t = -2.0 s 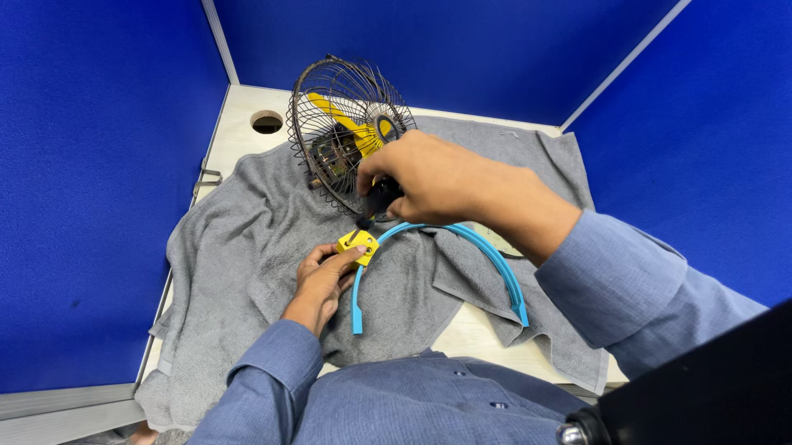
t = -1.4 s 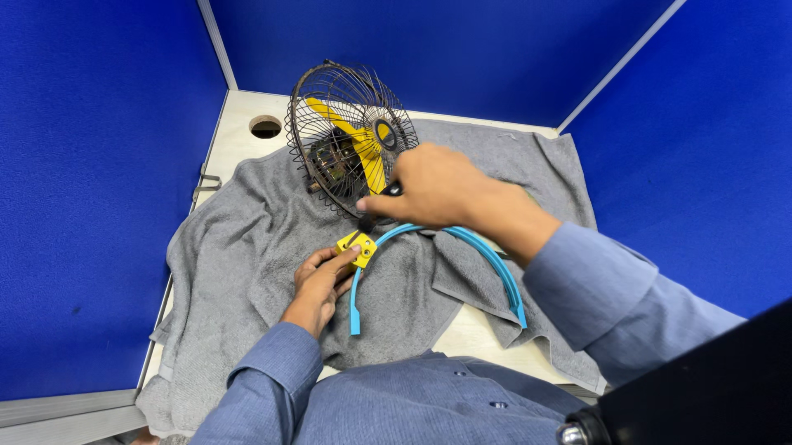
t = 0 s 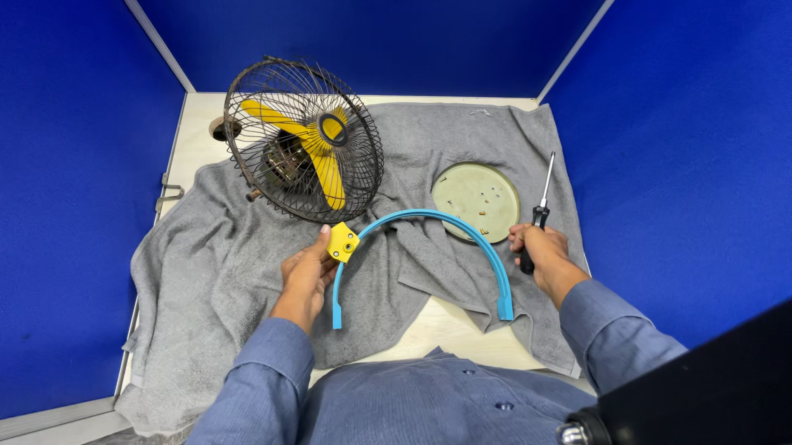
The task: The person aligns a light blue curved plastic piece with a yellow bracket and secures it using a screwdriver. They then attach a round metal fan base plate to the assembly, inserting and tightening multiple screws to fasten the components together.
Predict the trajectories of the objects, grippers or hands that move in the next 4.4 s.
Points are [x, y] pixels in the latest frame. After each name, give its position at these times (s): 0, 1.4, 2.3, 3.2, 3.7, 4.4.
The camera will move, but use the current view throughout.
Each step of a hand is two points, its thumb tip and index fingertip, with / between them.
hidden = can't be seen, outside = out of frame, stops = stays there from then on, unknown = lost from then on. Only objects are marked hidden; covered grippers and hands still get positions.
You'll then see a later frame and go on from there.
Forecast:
black-handled screwdriver: [540, 216] [402, 236] [335, 191] [333, 196] [329, 207] [333, 204]
light blue curved piece with yellow bracket: [428, 214] [418, 217] [420, 223] [423, 225] [382, 227] [366, 235]
left hand: [327, 230]/[334, 242] [327, 233]/[334, 237] [315, 240]/[331, 241] [321, 246]/[329, 242] [326, 245]/[336, 239] [333, 246]/[337, 238]
right hand: [519, 244]/[513, 232] [422, 261]/[413, 239] [335, 199]/[340, 161] [310, 212]/[345, 182] [340, 214]/[334, 192] [308, 224]/[324, 202]

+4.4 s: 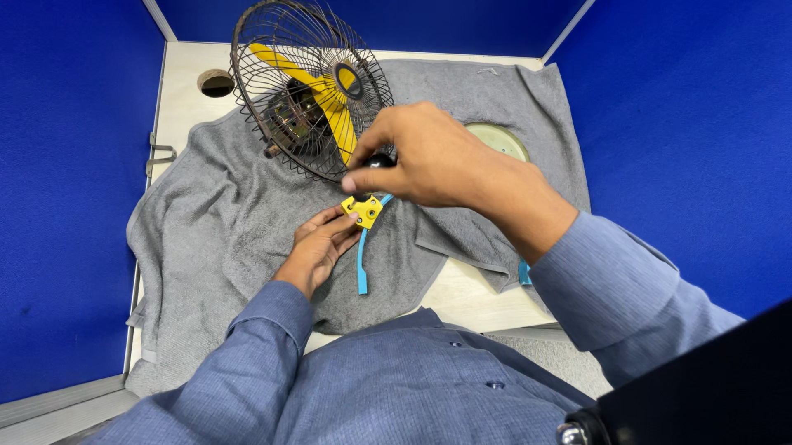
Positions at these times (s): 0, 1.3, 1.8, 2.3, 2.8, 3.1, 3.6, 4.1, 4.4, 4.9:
black-handled screwdriver: [376, 164] [360, 186] [362, 167] [361, 169] [361, 182] [365, 179] [364, 185] [363, 181] [368, 165] [369, 160]
light blue curved piece with yellow bracket: [384, 201] [388, 199] [409, 187] [398, 195] [396, 195] [467, 191] [440, 185] [439, 188] [447, 184] [448, 186]
right hand: [352, 189]/[362, 164] [344, 165]/[404, 173] [352, 182]/[385, 152] [366, 194]/[348, 158] [338, 169]/[370, 164] [371, 199]/[352, 165] [346, 176]/[356, 167] [347, 148]/[391, 162] [348, 129]/[358, 140] [359, 140]/[377, 122]

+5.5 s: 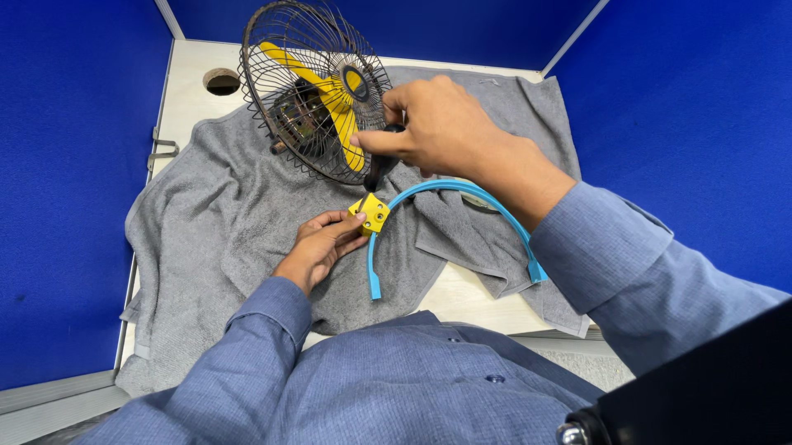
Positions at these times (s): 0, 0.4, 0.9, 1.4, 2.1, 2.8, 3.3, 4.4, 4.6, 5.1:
black-handled screwdriver: [380, 166] [431, 119] [546, 154] [587, 198] [625, 147] [533, 181] [575, 192] [541, 199] [528, 200] [526, 199]
light blue curved piece with yellow bracket: [453, 185] [436, 180] [420, 182] [470, 185] [444, 184] [444, 184] [444, 184] [464, 187] [466, 187] [483, 178]
round metal base plate: [480, 200] [480, 200] [480, 200] [596, 159] [637, 125] [576, 154] [567, 156] [508, 170] stops
left hand: [359, 217]/[355, 215] [340, 205]/[333, 202] [311, 193]/[300, 195] [402, 194]/[386, 191] [438, 209]/[428, 206] [458, 198]/[449, 200] [438, 202]/[431, 204] [369, 219]/[342, 186] [373, 224]/[343, 202] [404, 188]/[378, 163]
right hand: [361, 140]/[405, 141] [460, 73]/[458, 90] [528, 178]/[520, 175] [553, 206]/[560, 213] [591, 158]/[593, 159] [509, 200]/[561, 169] [546, 180]/[553, 189] [517, 198]/[519, 210] [508, 200]/[507, 211] [509, 228]/[517, 220]

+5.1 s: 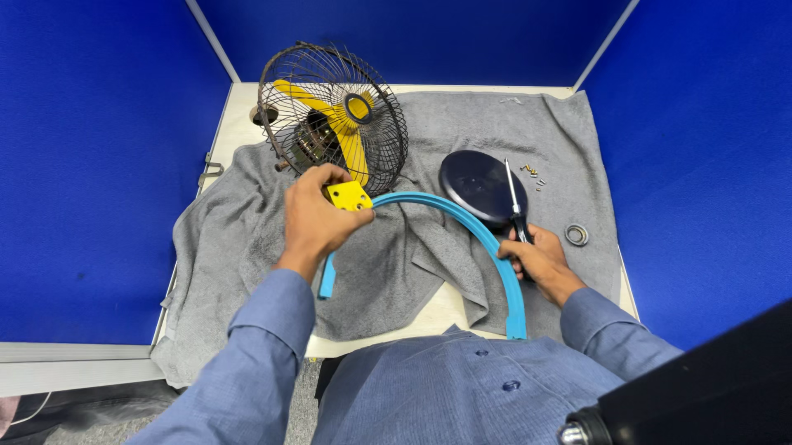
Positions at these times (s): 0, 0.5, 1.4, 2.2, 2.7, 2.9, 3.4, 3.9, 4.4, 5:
black-handled screwdriver: [519, 221] [573, 220] [493, 177] [466, 175] [474, 175] [480, 177] [495, 177] [508, 179] [517, 153] [498, 130]
light blue curved piece with yellow bracket: [439, 203] [551, 205] [428, 120] [362, 192] [385, 185] [415, 156] [496, 121] [537, 118] [564, 90] [434, 64]
round metal base plate: [483, 188] [483, 188] [487, 201] [488, 202] [490, 202] [492, 201] [486, 205] [497, 205] [490, 197] [479, 190]
left hand: [368, 210]/[345, 187] [439, 204]/[415, 208] [474, 191]/[463, 189] [445, 204]/[437, 207] [471, 217]/[456, 208] [488, 201]/[476, 189] [482, 226]/[453, 219] [482, 219]/[462, 220] [464, 190]/[460, 185] [454, 149]/[454, 157]
right hand: [499, 251]/[509, 243] [579, 203]/[562, 208] [491, 224]/[485, 191] [484, 200]/[472, 171] [492, 197]/[479, 172] [497, 199]/[485, 174] [501, 209]/[502, 175] [498, 216]/[511, 180] [507, 192]/[514, 158] [496, 163]/[493, 133]

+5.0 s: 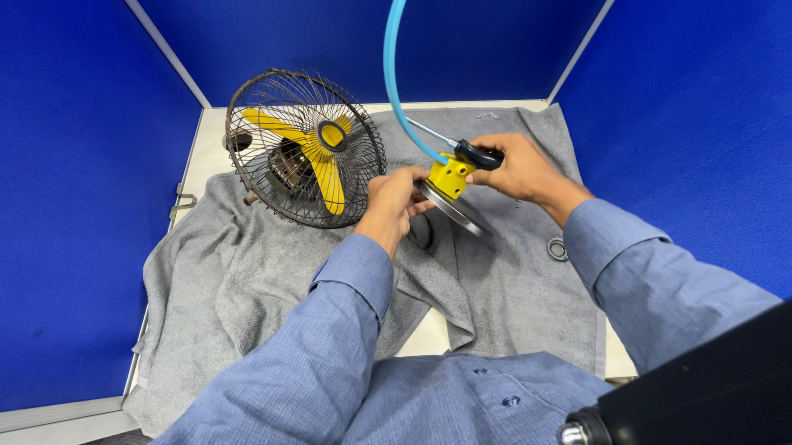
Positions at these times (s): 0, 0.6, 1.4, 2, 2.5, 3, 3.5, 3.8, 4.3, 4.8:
black-handled screwdriver: [463, 148] [441, 185] [466, 159] [459, 130] [476, 149] [469, 139] [467, 157] [466, 187] [479, 181] [469, 163]
light blue curved piece with yellow bracket: [394, 93] [366, 117] [396, 136] [433, 107] [439, 121] [429, 116] [426, 128] [419, 144] [427, 140] [418, 135]
round metal base plate: [450, 208] [446, 200] [442, 229] [460, 213] [458, 226] [454, 221] [447, 233] [451, 266] [456, 253] [455, 240]
left hand: [423, 170]/[425, 177] [414, 175]/[415, 180] [436, 191]/[432, 196] [437, 188]/[435, 174] [433, 199]/[432, 188] [425, 198]/[423, 180] [424, 208]/[422, 199] [426, 243]/[432, 215] [438, 225]/[434, 201] [435, 208]/[427, 194]
right hand: [465, 180]/[458, 151] [456, 219]/[454, 161] [477, 192]/[458, 199] [492, 192]/[471, 200] [487, 198]/[463, 200] [528, 170]/[468, 183] [506, 186]/[470, 197] [491, 207]/[485, 223] [482, 207]/[465, 204] [485, 205]/[469, 210]

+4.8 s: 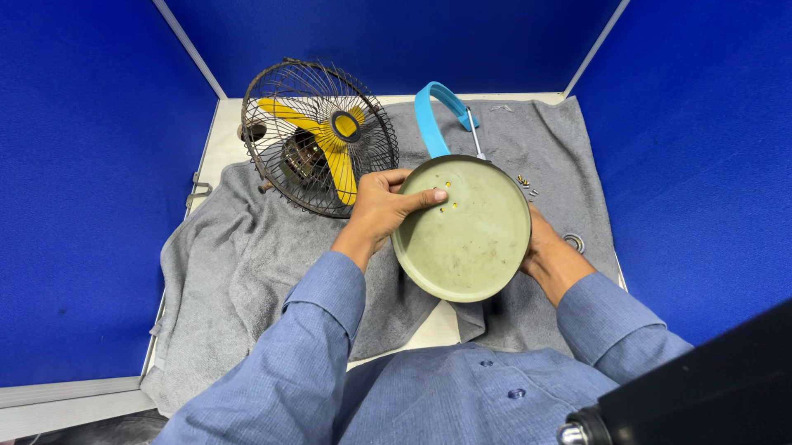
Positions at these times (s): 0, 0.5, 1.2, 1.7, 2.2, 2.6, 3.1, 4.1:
black-handled screwdriver: [479, 151] [483, 149] [476, 132] [477, 148] [471, 149] [480, 129] [487, 131] [486, 140]
round metal base plate: [462, 229] [464, 227] [461, 215] [443, 213] [455, 228] [465, 214] [474, 217] [473, 223]
left hand: [442, 196]/[435, 181] [442, 195]/[435, 179] [430, 183]/[428, 167] [405, 183]/[411, 166] [424, 193]/[419, 181] [434, 180]/[432, 170] [445, 180]/[440, 173] [450, 182]/[446, 173]
right hand: [494, 194]/[477, 199] [500, 192]/[480, 197] [501, 189]/[480, 197] [487, 186]/[469, 190] [487, 194]/[471, 195] [504, 192]/[482, 196] [509, 197]/[483, 203] [520, 189]/[482, 198]

